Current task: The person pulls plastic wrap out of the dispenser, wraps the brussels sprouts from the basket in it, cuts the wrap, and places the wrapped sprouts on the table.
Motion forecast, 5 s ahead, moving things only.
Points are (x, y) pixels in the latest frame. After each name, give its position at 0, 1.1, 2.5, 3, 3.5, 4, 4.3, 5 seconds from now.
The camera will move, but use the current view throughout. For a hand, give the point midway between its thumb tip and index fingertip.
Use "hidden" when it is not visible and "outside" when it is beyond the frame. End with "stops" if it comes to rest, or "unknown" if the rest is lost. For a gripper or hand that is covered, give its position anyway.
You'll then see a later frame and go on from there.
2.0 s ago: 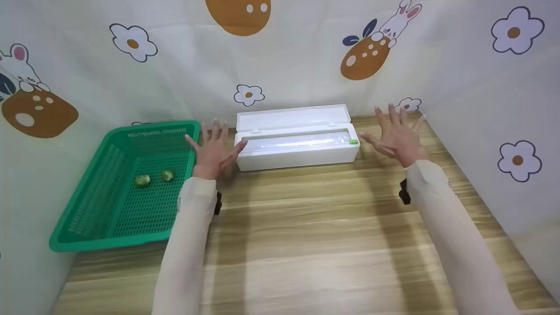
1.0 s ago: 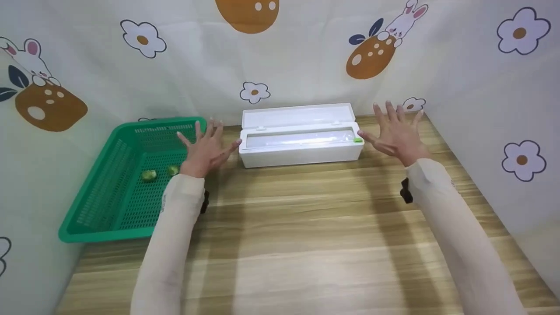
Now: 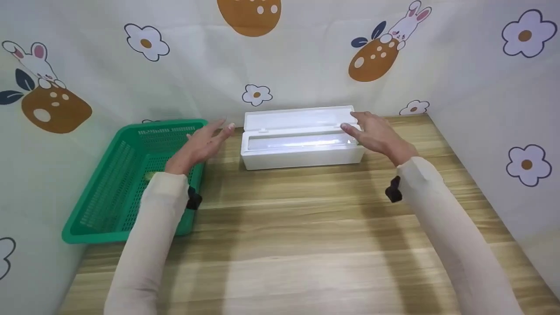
left hand: (227, 125) (256, 147) (251, 139) (251, 134) (250, 132) (249, 132) (248, 132) (255, 135)
right hand: (344, 122) (339, 138) (340, 142) (339, 141) (316, 143) (324, 138) (332, 137) (340, 131)

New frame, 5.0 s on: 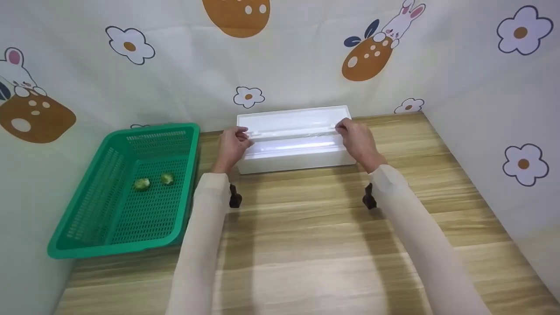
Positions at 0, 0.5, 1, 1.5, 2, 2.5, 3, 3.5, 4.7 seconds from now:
clear plastic wrap: (293, 141) (294, 140) (295, 139) (295, 137) (295, 132) (295, 127) (295, 121) (296, 115) (295, 102)
left hand: (247, 138) (246, 138) (244, 137) (244, 136) (241, 127) (237, 117) (234, 107) (230, 93) (222, 68)
right hand: (335, 132) (337, 134) (342, 127) (341, 125) (344, 116) (347, 107) (351, 95) (352, 77) (365, 49)

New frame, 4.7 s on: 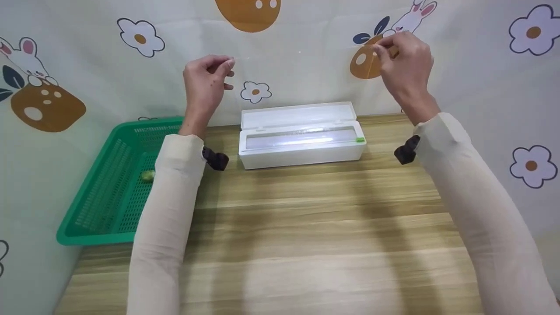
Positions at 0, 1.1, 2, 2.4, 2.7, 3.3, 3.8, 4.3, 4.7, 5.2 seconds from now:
clear plastic wrap: (303, 97) (305, 118) (307, 145) (307, 164) (307, 179) (308, 187) stops
left hand: (231, 61) (230, 100) (232, 151) (239, 181) (247, 205) (255, 233) (257, 239) stops
right hand: (374, 46) (387, 97) (386, 145) (374, 170) (368, 192) (367, 218) (363, 232) stops

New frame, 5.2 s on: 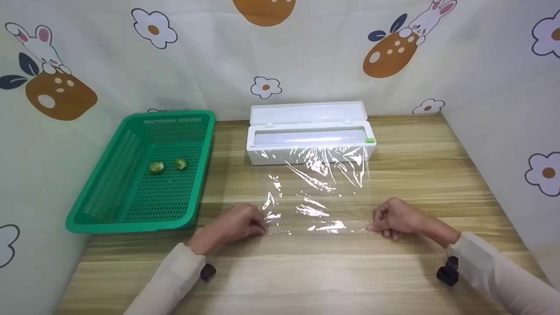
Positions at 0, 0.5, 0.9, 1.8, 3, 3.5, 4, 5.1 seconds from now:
green brussels sprout: (180, 164) (180, 164) (180, 164) (180, 164) (180, 165) (178, 164) (181, 149) (193, 123)
left hand: (263, 234) (243, 191) (213, 154) (172, 130) (176, 161) (174, 165) (177, 150) (188, 123)

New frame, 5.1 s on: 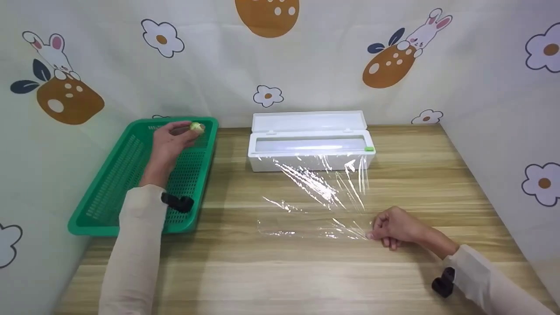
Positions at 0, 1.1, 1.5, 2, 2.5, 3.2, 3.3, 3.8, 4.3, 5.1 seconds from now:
green brussels sprout: (197, 129) (273, 144) (295, 164) (314, 192) (317, 214) (315, 221) stops
left hand: (192, 129) (268, 146) (292, 167) (310, 196) (314, 218) (314, 222) (314, 223) (298, 222) (271, 229) (261, 236)

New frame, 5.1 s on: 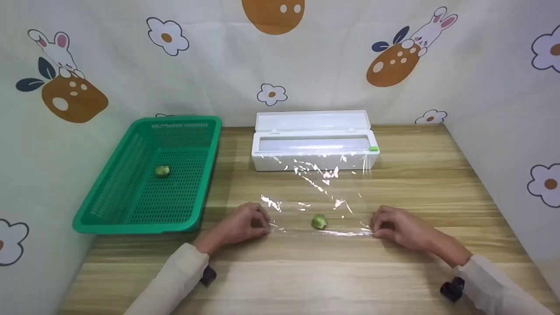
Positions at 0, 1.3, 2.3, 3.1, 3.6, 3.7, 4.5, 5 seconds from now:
clear plastic wrap: (318, 198) (317, 184) (315, 184) (317, 183) (317, 181) (317, 181) (316, 177) (317, 175)
green brussels sprout: (319, 222) (317, 198) (316, 197) (317, 197) (317, 196) (317, 196) (315, 189) (316, 186)
left hand: (265, 234) (259, 193) (258, 186) (295, 197) (308, 200) (308, 201) (308, 195) (310, 191)
right hand: (371, 238) (369, 198) (361, 188) (332, 196) (317, 201) (317, 201) (313, 192) (316, 189)

